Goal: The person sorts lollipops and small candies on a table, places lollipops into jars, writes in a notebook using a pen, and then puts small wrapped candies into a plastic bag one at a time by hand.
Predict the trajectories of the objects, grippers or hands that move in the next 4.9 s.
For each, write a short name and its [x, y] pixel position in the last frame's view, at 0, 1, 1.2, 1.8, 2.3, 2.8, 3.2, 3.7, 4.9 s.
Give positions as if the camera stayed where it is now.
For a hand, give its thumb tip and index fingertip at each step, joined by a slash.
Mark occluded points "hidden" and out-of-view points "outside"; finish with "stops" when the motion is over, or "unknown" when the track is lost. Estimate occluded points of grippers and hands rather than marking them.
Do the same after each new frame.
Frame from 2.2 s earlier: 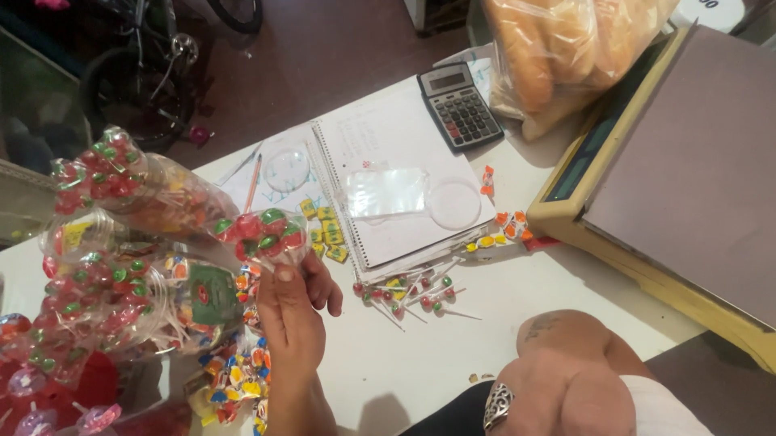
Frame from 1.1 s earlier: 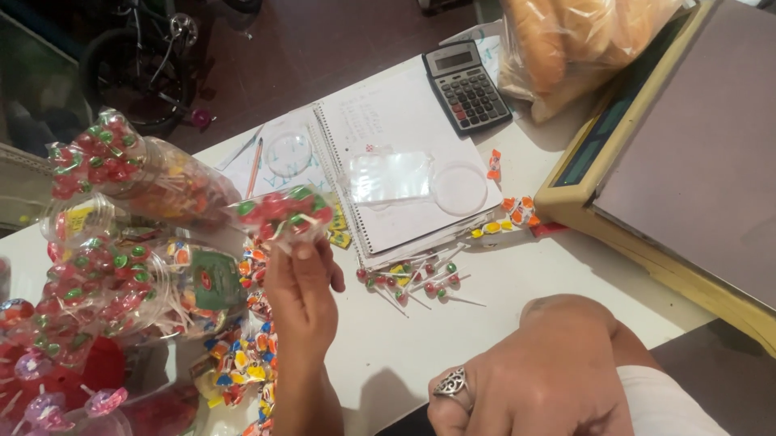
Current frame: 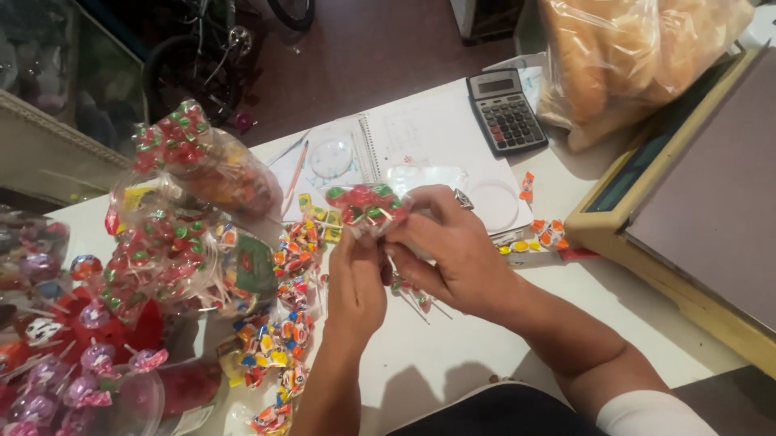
bunch of red and green lollipops in clear wrap: [366, 208] [359, 204] [377, 208] [454, 243] [470, 264] [435, 236] [405, 213] [366, 181] [386, 194]
roll of clear tape: hidden [409, 218] [416, 217] [412, 202] [421, 233] [437, 262] [403, 252] [363, 239] hidden
left hand: [366, 237]/[386, 260] [355, 236]/[386, 258] [372, 241]/[396, 259] [432, 272]/[430, 286] [446, 278]/[431, 283] [437, 282]/[476, 277] [409, 246]/[419, 221] [340, 211]/[337, 196] [367, 230]/[372, 216]
right hand: [395, 251]/[381, 241] [414, 240]/[387, 206] [416, 241]/[394, 198] [425, 192]/[407, 185] [416, 227]/[401, 223] [441, 254]/[422, 257] [425, 257]/[409, 255] [361, 284]/[377, 248] [381, 214]/[372, 206]

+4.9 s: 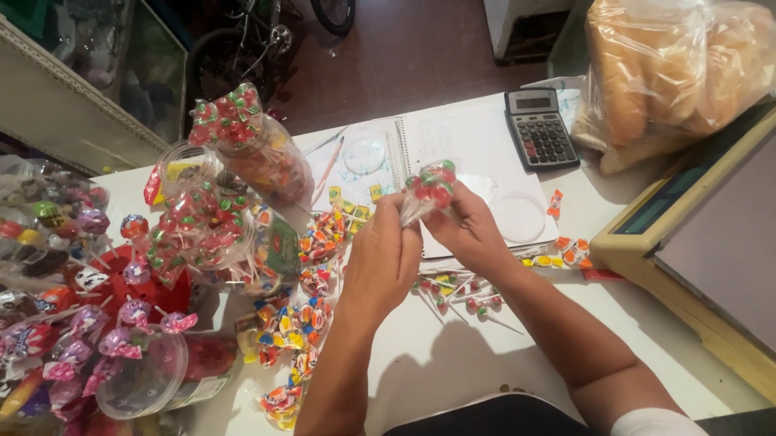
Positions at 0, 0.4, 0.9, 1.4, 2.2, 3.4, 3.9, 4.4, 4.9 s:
bunch of red and green lollipops in clear wrap: [429, 190] [425, 198] [432, 208] [384, 221] [394, 244] [389, 202] [385, 221] [413, 254] [400, 232]
roll of clear tape: hidden hidden hidden [438, 226] [448, 212] [440, 205] [433, 217] [447, 222] [438, 206]
left hand: [407, 222]/[412, 210] [400, 219]/[425, 237] [410, 212]/[405, 188] [405, 214]/[373, 180] [418, 245]/[416, 219] [398, 210]/[388, 181] [408, 220]/[386, 198] [435, 266]/[432, 234] [429, 245]/[406, 191]
right hand: [423, 208]/[414, 200] [419, 218]/[412, 210] [427, 227]/[428, 202] [415, 229]/[408, 194] [431, 234]/[431, 211] [418, 229]/[443, 214] [431, 238]/[440, 229] [433, 248]/[427, 231] [429, 237]/[433, 221]

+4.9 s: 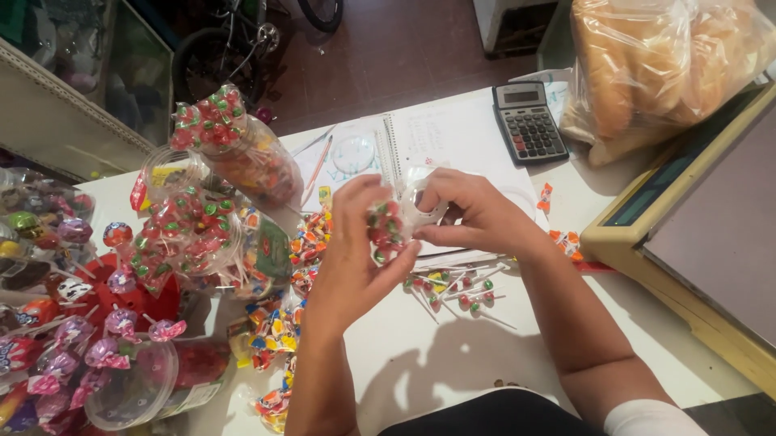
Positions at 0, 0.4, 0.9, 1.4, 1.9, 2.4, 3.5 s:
bunch of red and green lollipops in clear wrap: [386, 230] [370, 212] [383, 215] [394, 234] [391, 246] [367, 213] [386, 248]
roll of clear tape: [426, 202] [422, 197] [430, 192] [436, 205] [427, 206] [418, 207] [436, 241]
left hand: [416, 243]/[391, 189] [394, 215]/[368, 183] [395, 218]/[388, 187] [406, 242]/[423, 214] [401, 263]/[418, 243] [387, 207]/[367, 179] [400, 267]/[418, 219]
right hand: [418, 234]/[421, 218] [420, 223]/[420, 206] [423, 212]/[444, 199] [425, 225]/[437, 209] [411, 240]/[410, 251] [406, 236]/[420, 220] [421, 265]/[446, 256]

